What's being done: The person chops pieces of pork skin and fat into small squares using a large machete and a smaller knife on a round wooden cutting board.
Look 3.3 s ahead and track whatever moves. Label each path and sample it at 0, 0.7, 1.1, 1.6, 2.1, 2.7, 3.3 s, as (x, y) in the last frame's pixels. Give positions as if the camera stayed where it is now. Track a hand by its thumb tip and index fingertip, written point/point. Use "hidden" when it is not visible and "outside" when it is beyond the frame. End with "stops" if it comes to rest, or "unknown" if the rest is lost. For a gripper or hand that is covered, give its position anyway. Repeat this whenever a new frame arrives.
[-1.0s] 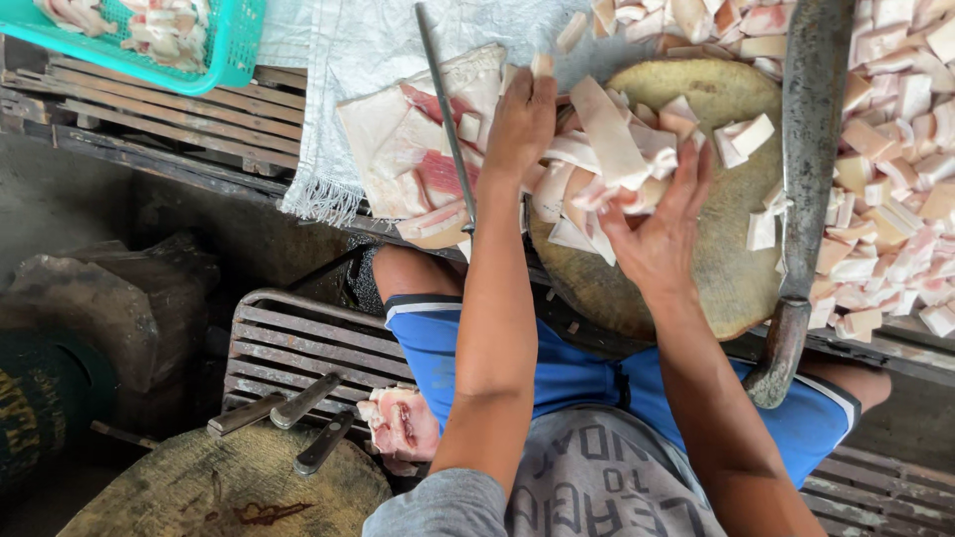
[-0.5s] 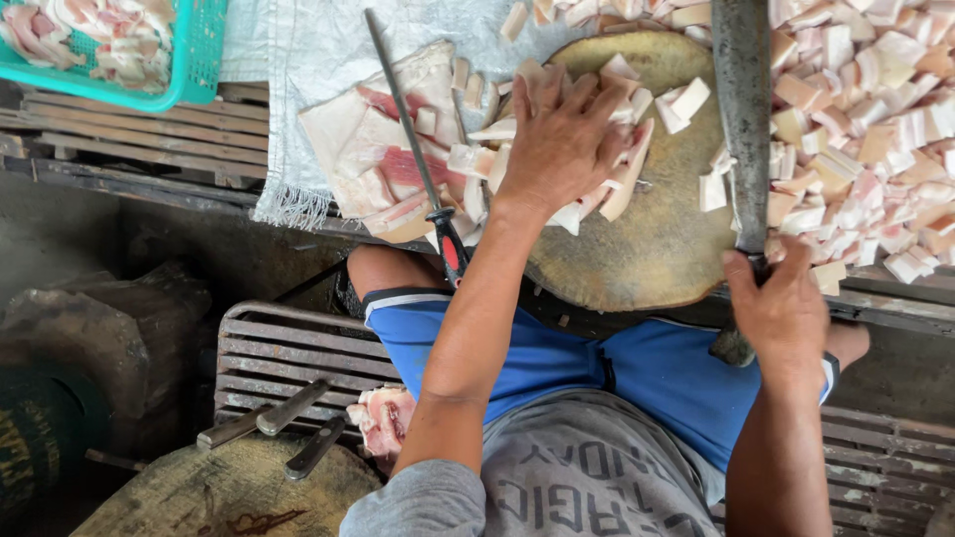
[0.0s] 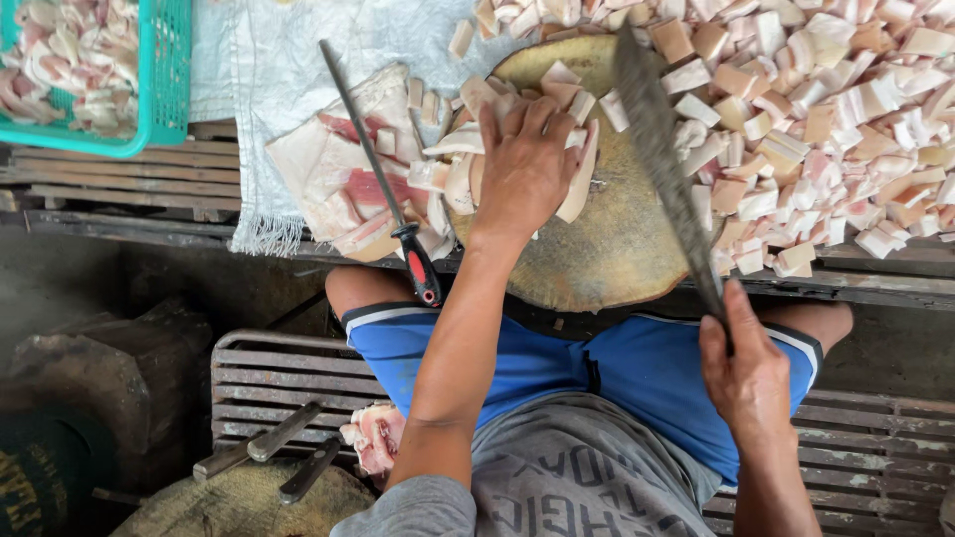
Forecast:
large machete: (676, 194) (806, 174) (785, 234) (741, 252) (743, 282) (716, 291) (735, 286)
short white pork fat strip: hidden (693, 209) (694, 229) hidden hidden hidden hidden
long pinkish pork skin strip: (579, 172) (611, 185) (611, 185) (648, 198) (707, 302) (678, 312) (688, 305)
left hand: (573, 154)/(568, 122) (682, 219)/(679, 190) (649, 231)/(640, 192) (638, 219)/(633, 184) (649, 305)/(675, 279) (638, 310)/(641, 284) (651, 304)/(651, 272)
right hand: (706, 320)/(733, 283) (800, 244)/(809, 229) (786, 326)/(792, 306) (765, 361)/(788, 318) (761, 384)/(787, 335) (754, 401)/(769, 360) (771, 403)/(793, 365)

